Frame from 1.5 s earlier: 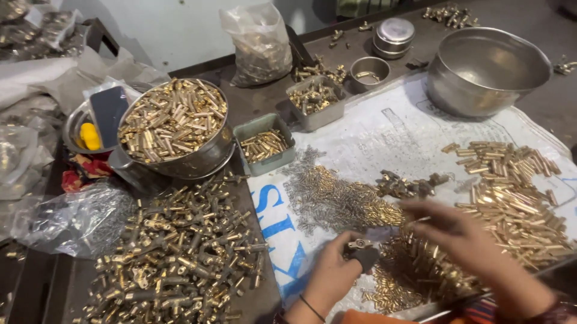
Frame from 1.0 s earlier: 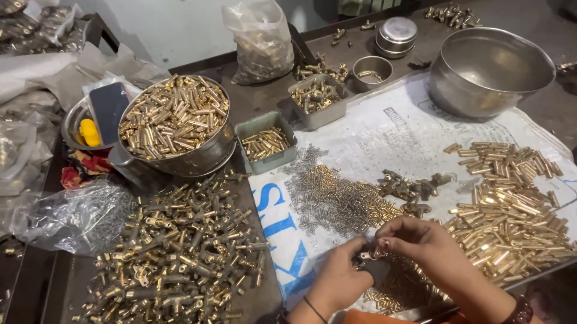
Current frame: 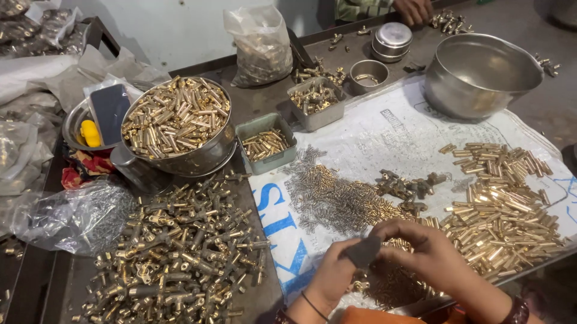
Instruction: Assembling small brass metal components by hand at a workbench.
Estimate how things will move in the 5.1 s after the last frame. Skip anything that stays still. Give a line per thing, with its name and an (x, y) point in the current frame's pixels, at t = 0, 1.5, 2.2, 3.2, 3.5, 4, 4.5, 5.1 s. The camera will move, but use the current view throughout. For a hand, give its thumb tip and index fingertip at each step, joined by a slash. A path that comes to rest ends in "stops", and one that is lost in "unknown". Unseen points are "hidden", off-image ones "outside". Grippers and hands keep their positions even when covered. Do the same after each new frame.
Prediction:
handful of brass fittings: hidden hidden hidden hidden (375, 227) (357, 241) (364, 245) (360, 242)
left hand: (370, 260)/(377, 256) (357, 245)/(368, 252) (167, 223)/(151, 200) (359, 254)/(364, 229) (363, 259)/(366, 225) (365, 250)/(364, 230) (372, 256)/(367, 242) (364, 255)/(372, 241)
right hand: (382, 254)/(375, 239) (372, 262)/(376, 251) (421, 218)/(418, 199) (385, 233)/(384, 215) (383, 231)/(382, 211) (412, 224)/(407, 214) (391, 230)/(393, 218) (391, 254)/(385, 240)

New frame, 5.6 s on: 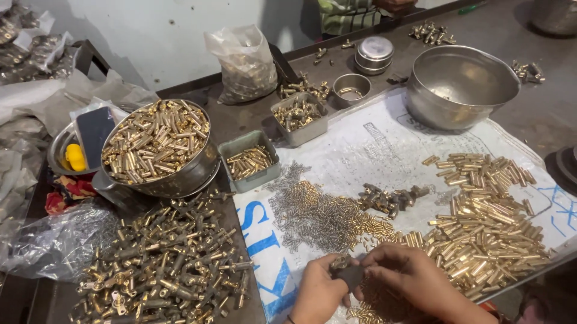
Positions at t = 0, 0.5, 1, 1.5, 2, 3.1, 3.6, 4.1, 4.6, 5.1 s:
handful of brass fittings: (341, 264) (357, 275) (343, 265) (337, 261) (348, 267) (347, 269) (358, 271) (357, 275) (347, 282) (340, 279)
left hand: (356, 273)/(359, 267) (350, 265)/(358, 265) (349, 283)/(358, 264) (345, 275)/(348, 260) (347, 281)/(352, 258) (349, 287)/(363, 268) (362, 285)/(361, 263) (353, 293)/(360, 279) (346, 263)/(356, 271) (341, 258)/(349, 271)
right hand: (371, 273)/(363, 265) (372, 269)/(369, 253) (370, 259)/(365, 249) (365, 249)/(359, 253) (364, 272)/(354, 255) (401, 234)/(399, 229) (375, 263)/(364, 246) (369, 273)/(357, 257) (403, 225)/(397, 206) (372, 243)/(365, 231)

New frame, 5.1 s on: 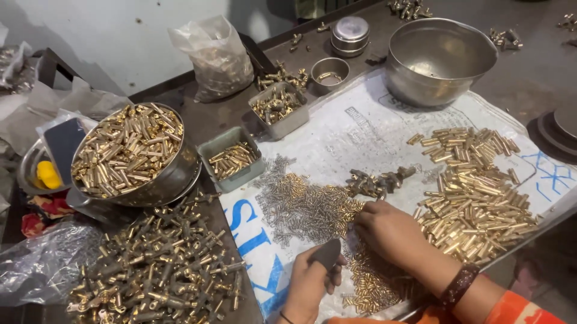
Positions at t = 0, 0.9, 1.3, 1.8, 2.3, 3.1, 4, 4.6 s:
handful of brass fittings: (333, 271) (334, 274) (329, 266) (328, 273) (331, 276) (320, 258) (335, 262) (334, 253)
left hand: (332, 250)/(341, 262) (333, 250)/(343, 265) (318, 236)/(336, 258) (318, 244)/(329, 252) (326, 250)/(337, 262) (319, 248)/(327, 237) (345, 271)/(347, 257) (339, 268)/(342, 249)
right hand: (361, 231)/(353, 220) (364, 230)/(366, 214) (352, 247)/(346, 240) (340, 262)/(339, 252) (381, 200)/(379, 194) (352, 248)/(344, 235) (347, 257)/(349, 249) (395, 218)/(400, 212)

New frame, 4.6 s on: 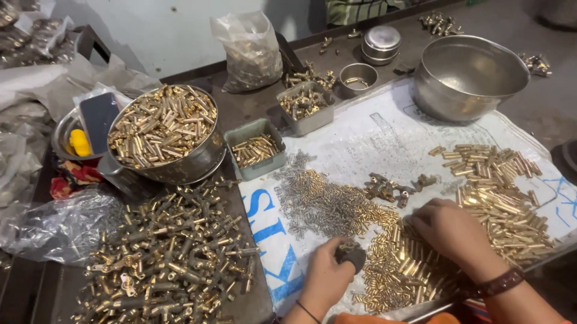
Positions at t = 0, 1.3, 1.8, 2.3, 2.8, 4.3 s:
handful of brass fittings: (347, 248) (352, 258) (345, 271) (341, 263) (340, 269) (327, 242)
left hand: (350, 263)/(354, 246) (361, 269)/(365, 255) (345, 249)/(348, 249) (338, 232)/(351, 258) (333, 237)/(347, 247) (339, 239)/(343, 235)
right hand: (411, 221)/(415, 217) (369, 246)/(367, 233) (365, 250)/(355, 225) (364, 241)/(357, 229) (356, 261)/(352, 246) (363, 252)/(366, 242)

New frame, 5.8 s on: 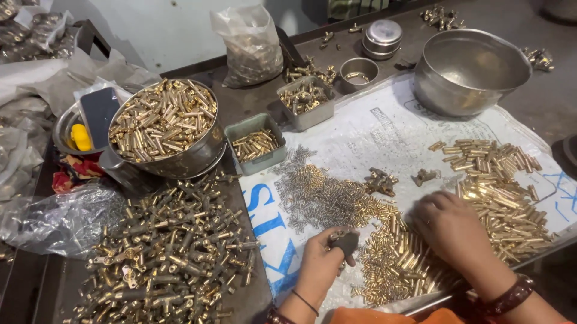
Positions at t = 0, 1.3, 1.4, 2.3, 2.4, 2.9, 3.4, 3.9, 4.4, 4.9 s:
handful of brass fittings: (335, 239) (355, 257) (357, 257) (353, 259) (353, 259) (341, 267) (346, 271) hidden hidden hidden
dark flanged brass fitting: (425, 176) (425, 176) (425, 176) (425, 176) (425, 176) (425, 176) (425, 176) (416, 188) (316, 227) (334, 242)
left hand: (347, 245)/(353, 233) (364, 265)/(367, 251) (363, 269)/(374, 253) (346, 252)/(360, 248) (347, 250)/(362, 247) (334, 233)/(348, 238) (344, 242)/(352, 248) (361, 255)/(364, 252) (330, 235)/(332, 220) (345, 249)/(352, 234)
right hand: (411, 218)/(412, 202) (373, 249)/(376, 240) (375, 247)/(374, 240) (381, 230)/(376, 219) (377, 229)/(375, 220) (358, 251)/(356, 239) (362, 251)/(363, 242) (418, 197)/(416, 185) (377, 239)/(372, 226) (374, 262)/(362, 241)

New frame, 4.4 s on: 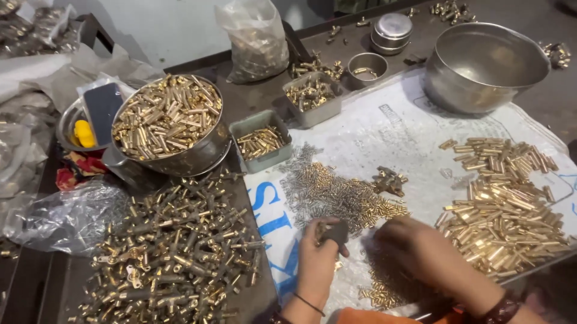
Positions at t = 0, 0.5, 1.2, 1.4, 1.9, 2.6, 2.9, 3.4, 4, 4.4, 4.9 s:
dark flanged brass fitting: (323, 230) (341, 245) (361, 245) (358, 244) (362, 252) (362, 258) (365, 254) (361, 251) (349, 243) (360, 253) (365, 253)
left hand: (336, 237)/(339, 222) (351, 252)/(358, 237) (362, 260)/(370, 241) (360, 260)/(368, 244) (368, 262)/(367, 243) (367, 269)/(371, 247) (372, 265)/(371, 247) (363, 270)/(373, 244) (358, 252)/(363, 234) (371, 263)/(373, 252) (377, 264)/(377, 247)
right hand: (385, 242)/(379, 229) (381, 265)/(369, 244) (386, 242)/(378, 237) (382, 244)/(376, 241) (393, 239)/(381, 229) (384, 258)/(379, 246) (402, 241)/(394, 229) (394, 246)/(387, 227) (443, 211)/(442, 201) (440, 215)/(445, 208) (386, 240)/(380, 234)

